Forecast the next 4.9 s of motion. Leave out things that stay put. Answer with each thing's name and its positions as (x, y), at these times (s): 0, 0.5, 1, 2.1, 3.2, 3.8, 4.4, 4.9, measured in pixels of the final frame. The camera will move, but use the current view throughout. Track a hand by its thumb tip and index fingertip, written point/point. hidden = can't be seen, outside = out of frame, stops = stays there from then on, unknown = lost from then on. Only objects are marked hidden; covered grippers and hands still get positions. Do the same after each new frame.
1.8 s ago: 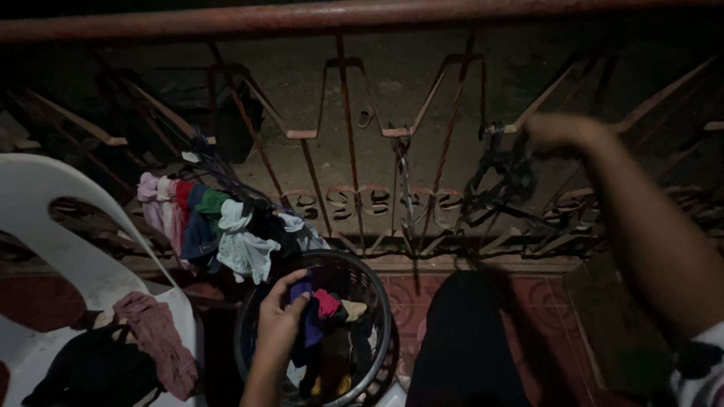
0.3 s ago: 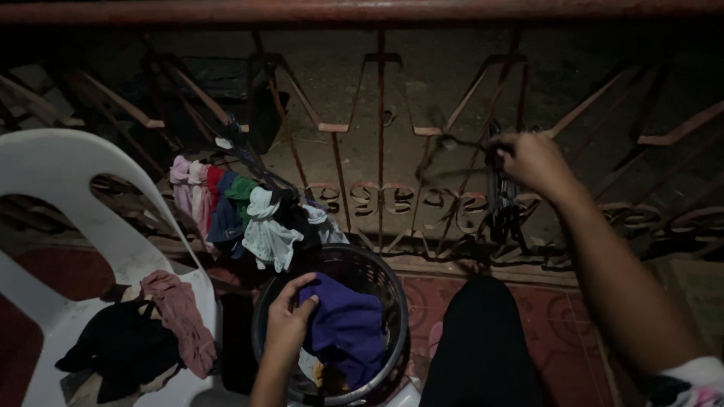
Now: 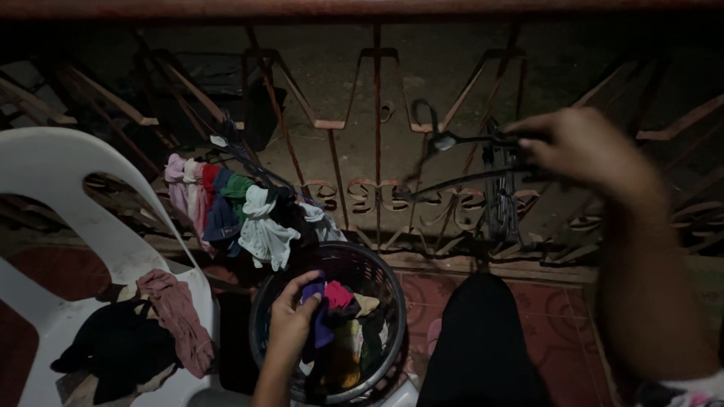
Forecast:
dark plastic clothes hanger: (469, 161) (312, 255) (294, 258) (318, 279) (320, 281) (322, 288) (305, 280) (369, 303)
purple underwear: (318, 311) (357, 309) (318, 291) (358, 290) (365, 291) (354, 284) (365, 296) (390, 300)
left hand: (319, 296)/(319, 276) (299, 272)/(325, 267) (268, 265)/(294, 256) (377, 326)/(348, 306) (307, 317)/(282, 306) (299, 323)/(279, 314) (287, 324)/(294, 324) (355, 334)/(360, 337)
right hand: (525, 147)/(511, 131) (409, 256)/(393, 246) (342, 332)/(336, 308) (359, 256)/(352, 262) (357, 251)/(352, 256) (353, 251)/(345, 255) (363, 260)/(358, 268) (410, 277)/(400, 280)

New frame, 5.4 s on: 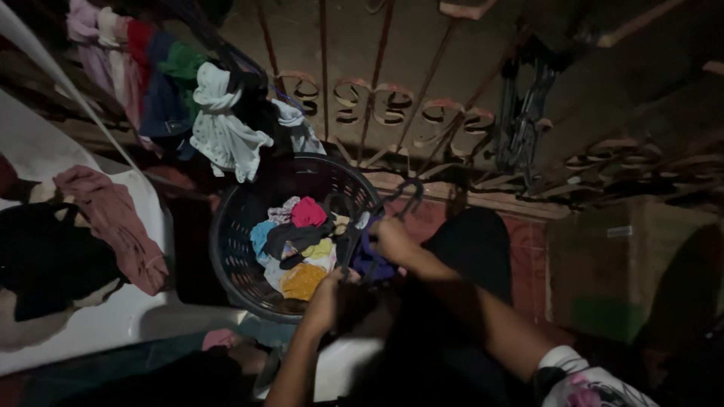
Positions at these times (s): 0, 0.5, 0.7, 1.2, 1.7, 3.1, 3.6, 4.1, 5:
dark plastic clothes hanger: (371, 241) (366, 246) (370, 244) (358, 240) (318, 225) (288, 191) (301, 198) (278, 172) (237, 161)
purple underwear: (373, 254) (386, 239) (376, 246) (351, 247) (339, 237) (301, 241) (325, 260) (302, 277) (288, 272)
left hand: (342, 272)/(353, 280) (351, 291)/(358, 288) (349, 289)/(350, 289) (319, 274)/(329, 277) (293, 267)/(301, 268) (274, 251)/(279, 243) (280, 253)/(282, 245) (252, 234)/(263, 242) (225, 227)/(235, 233)
right hand: (374, 246)/(372, 236) (359, 257)/(358, 245) (360, 251)/(360, 242) (362, 253)/(357, 242) (343, 257)/(335, 231) (323, 254)/(329, 248) (320, 259)/(315, 245) (308, 295)/(304, 260) (309, 288)/(303, 271)

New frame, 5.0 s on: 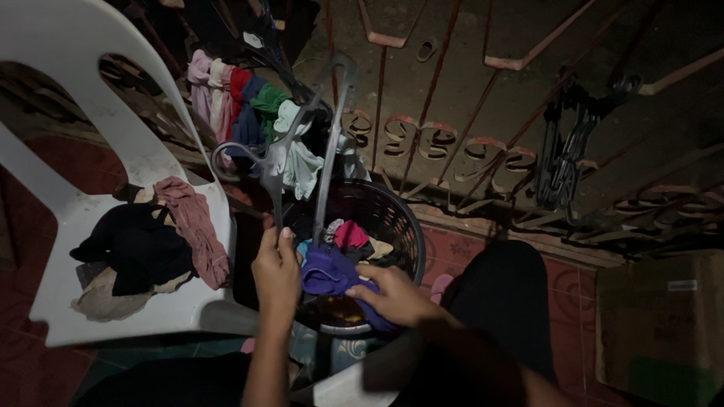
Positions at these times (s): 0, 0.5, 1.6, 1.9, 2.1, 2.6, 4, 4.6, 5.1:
dark plastic clothes hanger: (303, 175) (321, 186) (315, 189) (293, 184) (293, 185) (322, 196) (327, 178) (334, 185) (358, 195)
purple underwear: (334, 277) (336, 277) (341, 282) (337, 271) (334, 274) (340, 279) (347, 269) (351, 273) (364, 275)
left hand: (287, 230)/(293, 237) (300, 239)/(297, 239) (304, 233)/(306, 241) (290, 232)/(293, 239) (289, 231)/(289, 236) (309, 239)/(307, 240) (319, 246)/(315, 240) (325, 245)/(318, 239) (348, 254)/(337, 243)
right hand: (352, 294)/(346, 279) (341, 288)/(347, 279) (358, 271)/(349, 264) (373, 276)/(367, 273) (368, 284)/(359, 281) (352, 283)/(350, 277) (356, 274)/(359, 262) (376, 282)/(357, 255) (365, 280)/(364, 271)

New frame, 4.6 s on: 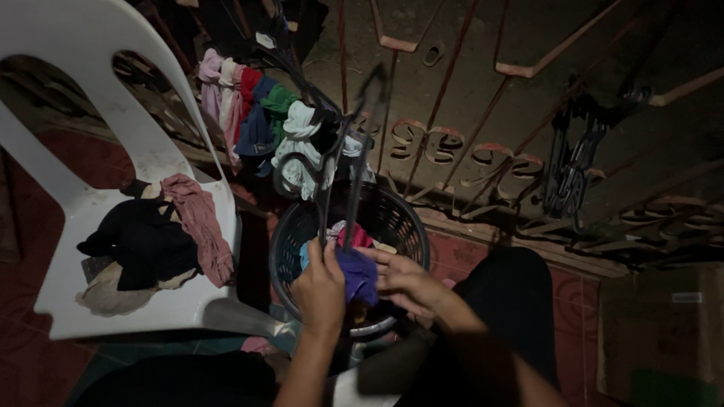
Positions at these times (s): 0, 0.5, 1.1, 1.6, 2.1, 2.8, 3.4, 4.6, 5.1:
dark plastic clothes hanger: (342, 187) (365, 197) (316, 184) (309, 188) (306, 176) (338, 176) (362, 187) (358, 193) (296, 179)
purple underwear: (356, 275) (369, 277) (346, 276) (352, 279) (342, 280) (341, 278) (346, 294) (346, 285) (318, 283)
left hand: (331, 246)/(325, 240) (353, 255)/(343, 245) (316, 240)/(312, 232) (312, 245)/(311, 237) (306, 236)/(303, 227) (319, 237)/(315, 223) (337, 247)/(326, 239) (333, 248)/(330, 249) (269, 242)/(265, 237)
right hand: (381, 284)/(363, 257) (369, 282)/(369, 273) (364, 300)/(355, 272) (369, 277)/(361, 281) (355, 279)/(351, 268) (359, 301)/(359, 299) (353, 278)/(345, 282) (346, 304)/(334, 293) (352, 298)/(336, 291)

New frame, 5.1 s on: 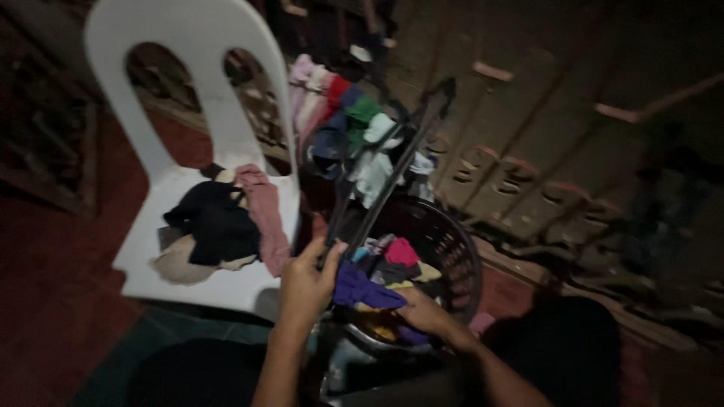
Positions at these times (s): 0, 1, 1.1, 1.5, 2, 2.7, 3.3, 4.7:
dark plastic clothes hanger: (376, 187) (230, 195) (230, 192) (271, 183) (407, 197) (379, 205) (371, 214) (443, 287)
purple underwear: (362, 289) (240, 276) (245, 277) (294, 280) (365, 298) (366, 299) (351, 302) hidden
dusty pink underwear: (264, 215) (270, 222) (272, 220) (341, 215) (418, 238) (397, 267) (445, 241) (470, 271)
left hand: (342, 242)/(336, 237) (216, 252)/(223, 265) (218, 251)/(227, 267) (272, 250)/(272, 258) (392, 269)/(381, 257) (377, 271)/(360, 266) (362, 272)/(342, 266) (412, 309)/(411, 312)
right hand: (394, 311)/(378, 301) (289, 236)/(296, 241) (302, 220)/(305, 224) (380, 185)/(365, 193) (422, 224)/(409, 208) (415, 268)/(408, 277) (522, 208)/(516, 220) (482, 284)/(467, 257)

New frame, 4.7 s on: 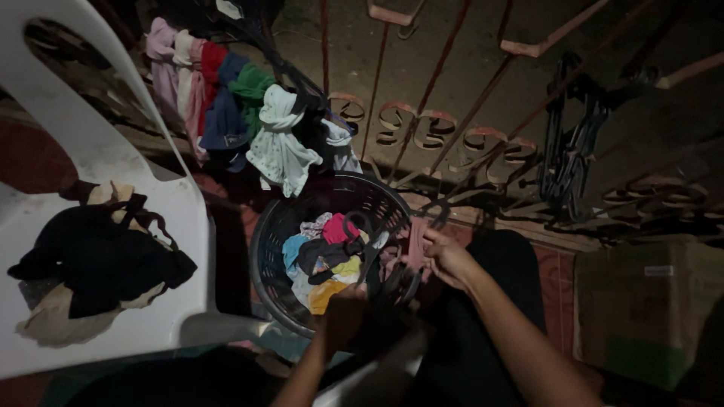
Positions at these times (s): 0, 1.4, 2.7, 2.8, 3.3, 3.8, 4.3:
dark plastic clothes hanger: (390, 262) (401, 268) (336, 220) (327, 212) (333, 202) (378, 180) (374, 168)
purple underwear: hidden hidden (331, 301) (329, 299) (316, 293) (338, 290) (319, 295)
dusty pink underwear: (412, 249) (419, 262) (376, 220) (368, 217) (353, 263) (352, 238) (335, 239)
left hand: (363, 292)/(364, 295) (371, 305)/(368, 306) (312, 256)/(319, 269) (305, 253)/(313, 267) (301, 246)/(303, 256) (328, 234)/(327, 238) (311, 224)/(308, 224)
right hand: (427, 253)/(408, 228) (386, 270)/(380, 265) (393, 259)/(397, 248) (391, 259)/(398, 258) (375, 288)/(386, 283) (361, 263)/(356, 242) (356, 260)/(348, 248)

